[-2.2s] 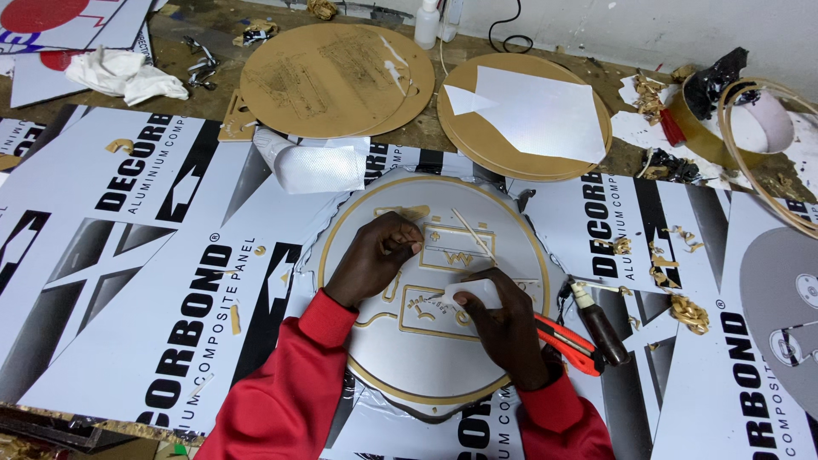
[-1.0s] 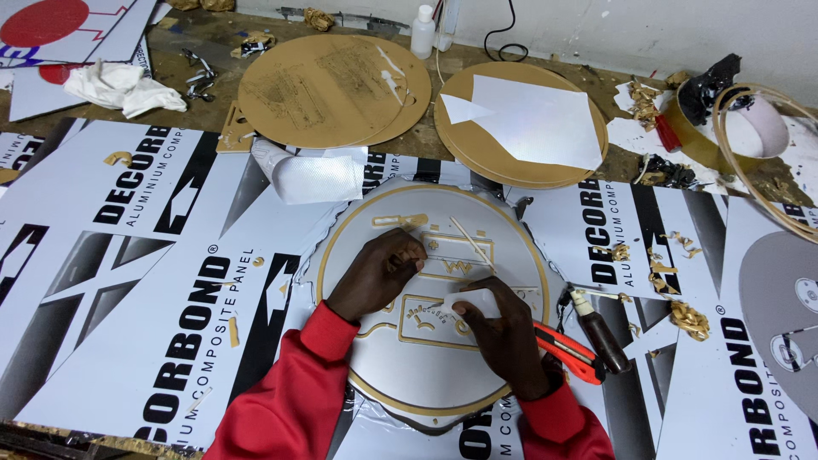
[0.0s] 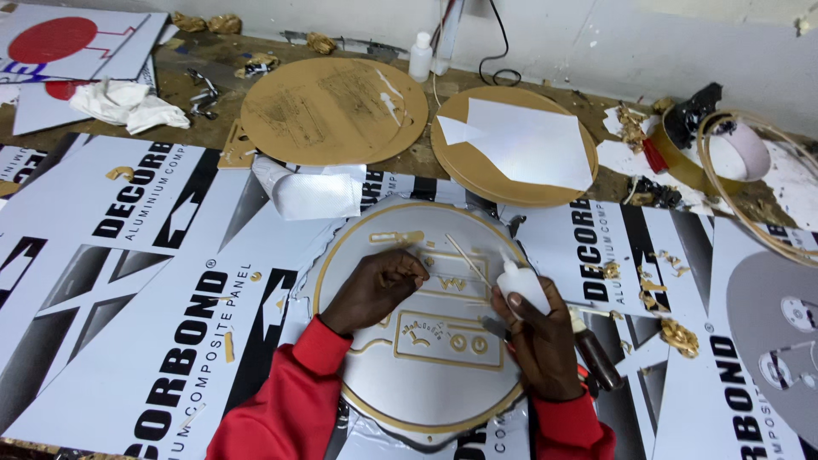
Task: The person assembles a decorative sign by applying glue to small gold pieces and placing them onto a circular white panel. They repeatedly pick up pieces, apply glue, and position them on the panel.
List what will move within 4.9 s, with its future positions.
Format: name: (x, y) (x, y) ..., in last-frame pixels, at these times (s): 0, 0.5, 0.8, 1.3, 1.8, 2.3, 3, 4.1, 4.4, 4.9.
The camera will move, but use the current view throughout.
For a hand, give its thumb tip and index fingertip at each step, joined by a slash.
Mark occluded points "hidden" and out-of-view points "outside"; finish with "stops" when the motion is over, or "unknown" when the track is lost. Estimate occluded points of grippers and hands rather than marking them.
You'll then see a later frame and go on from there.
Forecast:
tiny gold piece: (421, 280) (424, 293) (426, 296) (447, 316) (449, 322) (448, 321) (448, 322) (419, 316) stops
left hand: (420, 280)/(426, 279) (426, 292)/(430, 286) (429, 297)/(435, 286) (441, 318)/(441, 306) (445, 320)/(443, 305) (444, 319)/(447, 303) (445, 321)/(451, 305) (419, 311)/(420, 304) stops
right hand: (512, 297)/(522, 280) (515, 284)/(536, 266) (512, 290)/(542, 261) (464, 319)/(458, 312) (461, 323)/(455, 317) (460, 324)/(454, 315) (459, 326)/(449, 323) (420, 323)/(421, 325) stops

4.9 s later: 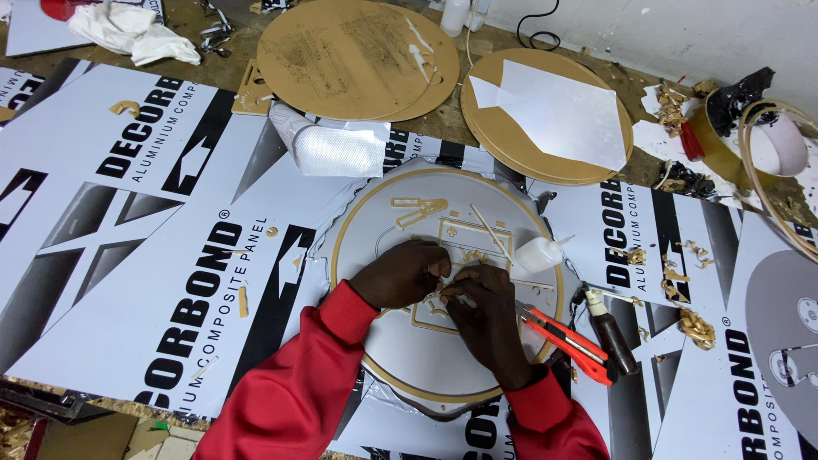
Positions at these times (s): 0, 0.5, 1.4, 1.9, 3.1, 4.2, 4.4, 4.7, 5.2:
right hand: (441, 296)/(442, 297) (442, 296)/(443, 298) (438, 294)/(438, 294) (441, 280)/(442, 275) (453, 295)/(449, 296) (463, 293)/(456, 290) (460, 293)/(454, 289) (465, 292)/(456, 291) (467, 296)/(459, 298)

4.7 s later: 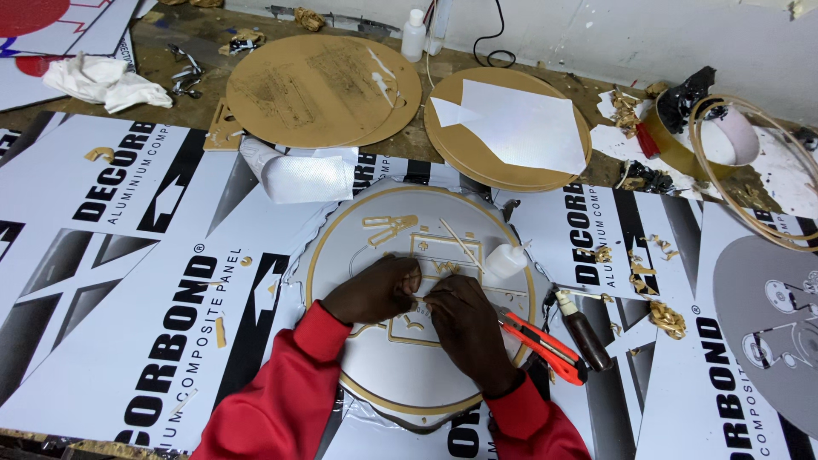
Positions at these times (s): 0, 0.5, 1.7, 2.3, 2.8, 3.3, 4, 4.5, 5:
tiny gold piece: (421, 298) (422, 300) (418, 302) (419, 301) hidden hidden hidden (429, 296) (440, 298)
left hand: (410, 303)/(410, 294) (413, 301)/(413, 295) (414, 304)/(414, 294) (408, 302)/(411, 294) (416, 306)/(408, 297) (416, 306)/(410, 298) (419, 289)/(418, 291) (428, 290)/(427, 288) (441, 296)/(437, 289)
right hand: (433, 302)/(425, 302) (435, 305)/(429, 309) (424, 311)/(420, 310) (430, 307)/(423, 305) (453, 300)/(440, 294) (558, 267)/(567, 266) (440, 317)/(430, 306) (442, 306)/(437, 306) (449, 303)/(436, 296)

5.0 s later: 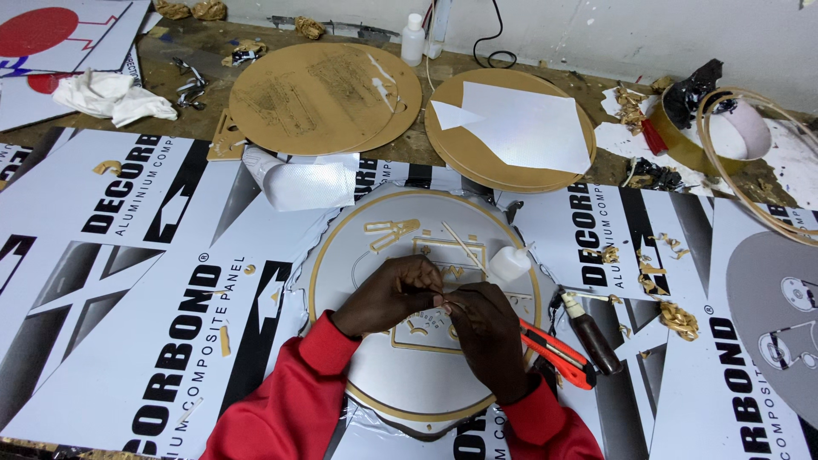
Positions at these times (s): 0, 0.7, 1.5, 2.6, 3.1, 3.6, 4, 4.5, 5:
orange utility knife: (555, 353) (555, 353) (538, 325) (476, 365) (475, 366) (473, 365) (474, 366) (488, 350) (487, 353)
tiny gold piece: (442, 300) (443, 302) (428, 276) (454, 313) (455, 314) (452, 314) (450, 316) (460, 316) (456, 297)
left hand: (444, 299)/(440, 292) (444, 303)/(439, 289) (428, 280)/(430, 272) (449, 314)/(447, 304) (450, 316)/(446, 305) (447, 316)/(444, 302) (446, 315)/(441, 301) (457, 314)/(443, 300) (449, 298)/(439, 287)
right hand: (451, 306)/(438, 299) (451, 311)/(444, 303) (499, 322)/(501, 302) (467, 315)/(463, 310) (466, 317)/(461, 313) (463, 319)/(459, 314) (457, 323)/(460, 318) (463, 325)/(472, 319) (469, 324)/(473, 320)

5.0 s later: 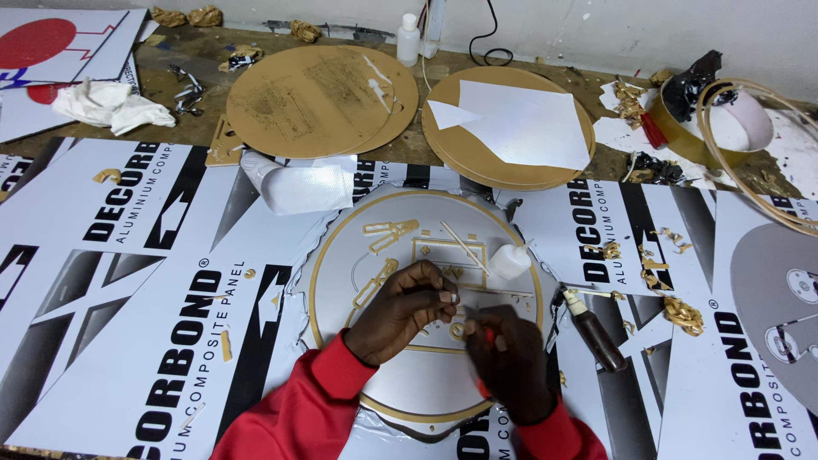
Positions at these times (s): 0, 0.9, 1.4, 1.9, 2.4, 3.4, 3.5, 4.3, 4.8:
small white glue bottle: (509, 262) (511, 263) (494, 277) (471, 296) (466, 300) (465, 301) (465, 302) (464, 300) (492, 284)
orange utility knife: (486, 354) (535, 359) (565, 362) stops
tiny gold piece: (455, 298) (431, 275) (415, 261) (415, 262) (420, 266) stops
left hand: (448, 299)/(437, 288) (425, 273)/(430, 264) (409, 261)/(413, 251) (411, 263)/(415, 254) (416, 267)/(419, 258) stops
right hand: (469, 324)/(473, 321) (499, 269)/(524, 242) (487, 283)/(508, 259) (458, 299)/(466, 288) (448, 305)/(456, 290) (453, 309)/(465, 292) (452, 308)/(463, 290) (453, 307)/(462, 294) (493, 281)/(492, 274)

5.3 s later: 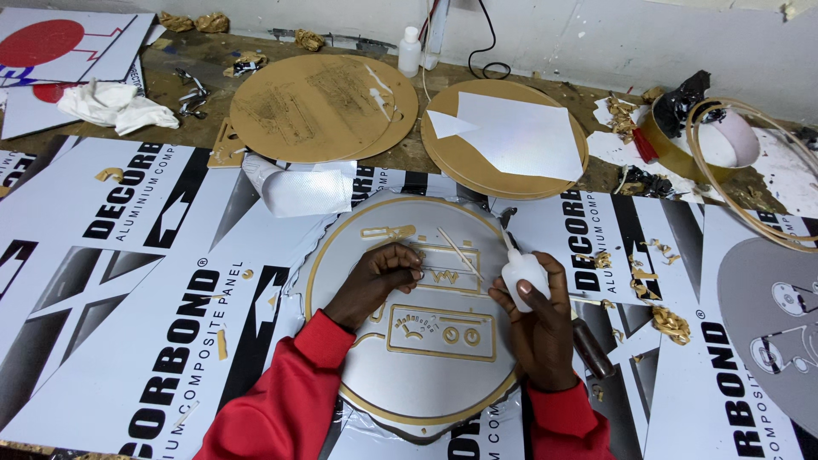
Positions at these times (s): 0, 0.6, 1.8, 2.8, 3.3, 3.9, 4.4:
small white glue bottle: (524, 280) (516, 269) (508, 273) stops
tiny gold piece: (421, 275) (422, 278) (448, 297) (443, 303) stops
left hand: (419, 275)/(416, 265) (421, 279)/(424, 269) (445, 299)/(442, 283) (441, 306)/(437, 288) (438, 305)/(436, 288) (438, 313)/(437, 293) (438, 304)/(434, 283)
right hand: (521, 285)/(533, 258) (513, 274)/(527, 253) (456, 303)/(451, 295) (453, 309)/(446, 300) (450, 312)/(441, 305) stops

